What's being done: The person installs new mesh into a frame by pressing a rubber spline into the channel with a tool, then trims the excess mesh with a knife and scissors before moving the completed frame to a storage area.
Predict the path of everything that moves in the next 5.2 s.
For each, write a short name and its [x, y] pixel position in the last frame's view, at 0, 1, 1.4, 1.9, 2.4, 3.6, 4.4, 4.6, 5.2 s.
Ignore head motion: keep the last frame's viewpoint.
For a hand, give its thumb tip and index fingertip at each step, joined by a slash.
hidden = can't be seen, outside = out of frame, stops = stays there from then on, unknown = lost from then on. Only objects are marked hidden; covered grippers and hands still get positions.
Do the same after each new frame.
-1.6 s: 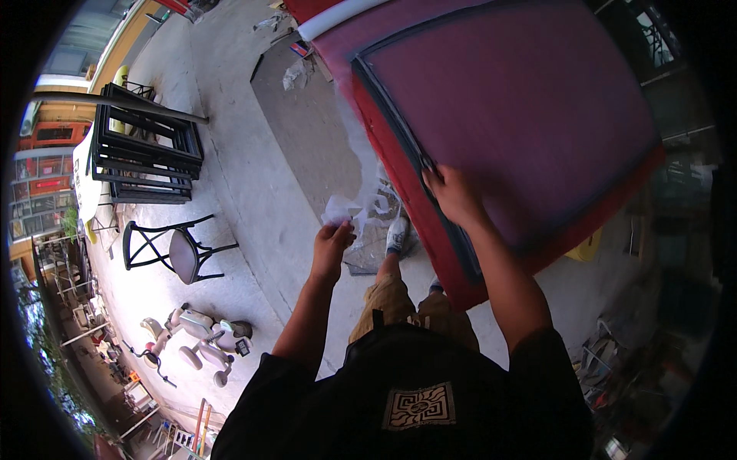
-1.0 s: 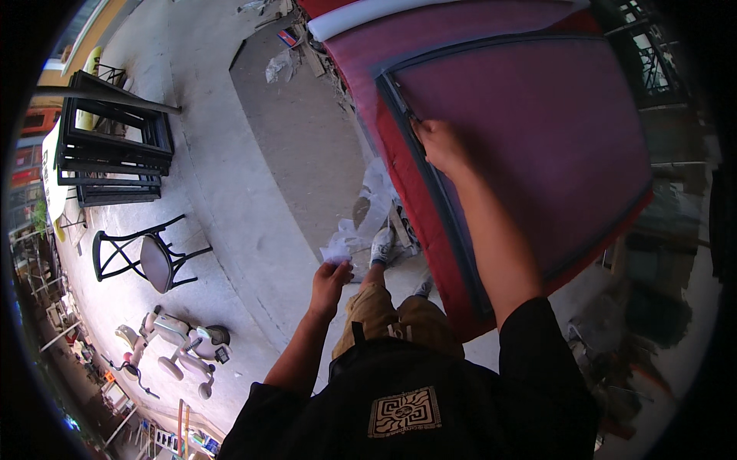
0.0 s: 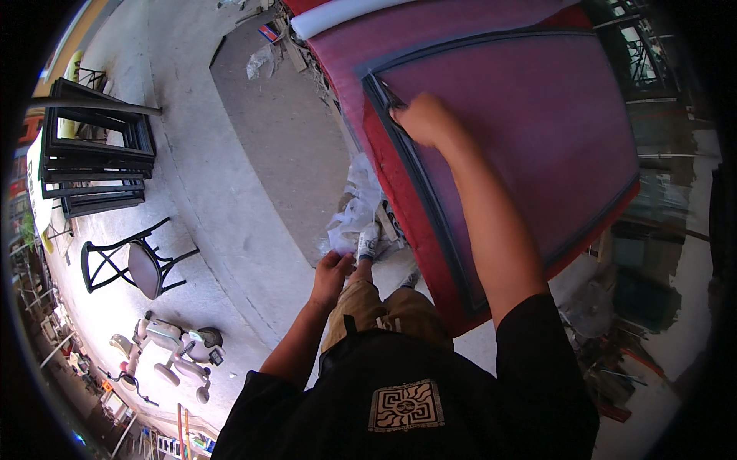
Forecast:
black-framed mesh screen: [512, 147] [512, 147] [512, 147] [512, 147] [528, 143] [630, 215] [693, 173] [698, 155] [691, 132]
black-handled scissors: [393, 103] [514, 313] [487, 313] [491, 329] [479, 359] [528, 380] [567, 350] [572, 338] [613, 304]
left hand: [350, 254]/[353, 254] [344, 232]/[347, 230] [301, 215]/[309, 209] [390, 273]/[374, 258] [421, 231]/[420, 227] [623, 325]/[618, 317] unknown
right hand: [393, 112]/[414, 122] [505, 304]/[506, 311] [479, 315]/[486, 313] [487, 331]/[490, 329] [467, 366]/[462, 376] [522, 380]/[514, 384] [565, 351]/[558, 357] [568, 339]/[563, 344] [611, 304]/[606, 308]

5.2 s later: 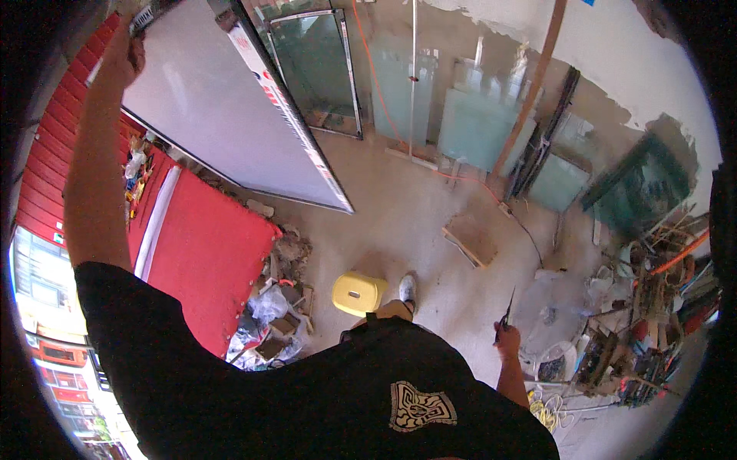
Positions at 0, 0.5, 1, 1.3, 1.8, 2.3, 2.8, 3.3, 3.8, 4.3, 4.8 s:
black-framed mesh screen: [219, 103] [297, 148] [266, 145] [247, 129] [217, 127] [207, 132] [216, 113] [244, 90] [254, 80] stops
black-handled scissors: [506, 316] [489, 271] [468, 166] [437, 173] [396, 150] [351, 101] [321, 111] [316, 88] hidden hidden hidden
left hand: [128, 19]/[136, 31] [197, 81]/[204, 92] [200, 81]/[208, 87] [204, 76]/[208, 85] [186, 76]/[189, 85] [178, 81]/[182, 89] [192, 62]/[193, 72] [213, 47]/[214, 56] [231, 36]/[236, 43] [243, 54]/[244, 58] [236, 71]/[239, 73]
right hand: [492, 323]/[495, 333] [480, 279]/[489, 287] [463, 177]/[467, 182] [438, 180]/[446, 182] [397, 156]/[404, 158] [350, 107]/[356, 108] [320, 109]/[326, 113] [310, 91]/[314, 96] [300, 86]/[305, 90] [301, 82]/[307, 86] [308, 86]/[315, 89]

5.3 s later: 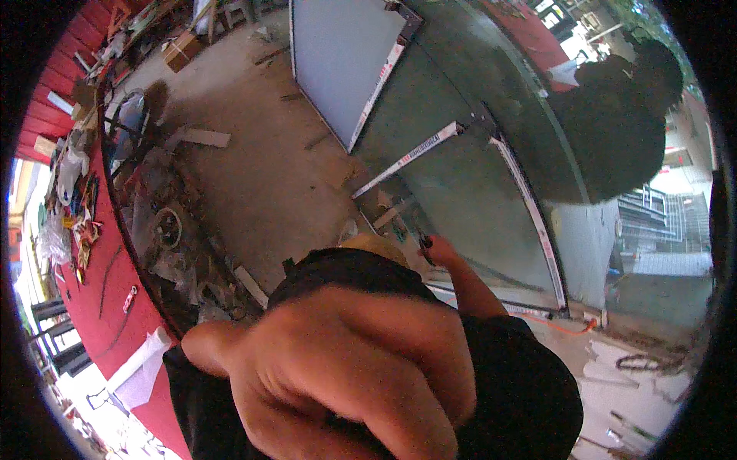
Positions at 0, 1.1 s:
black-handled scissors: [424, 240] [538, 249]
left hand: outside/[414, 443] outside
right hand: [417, 251]/[423, 249] [540, 250]/[556, 243]

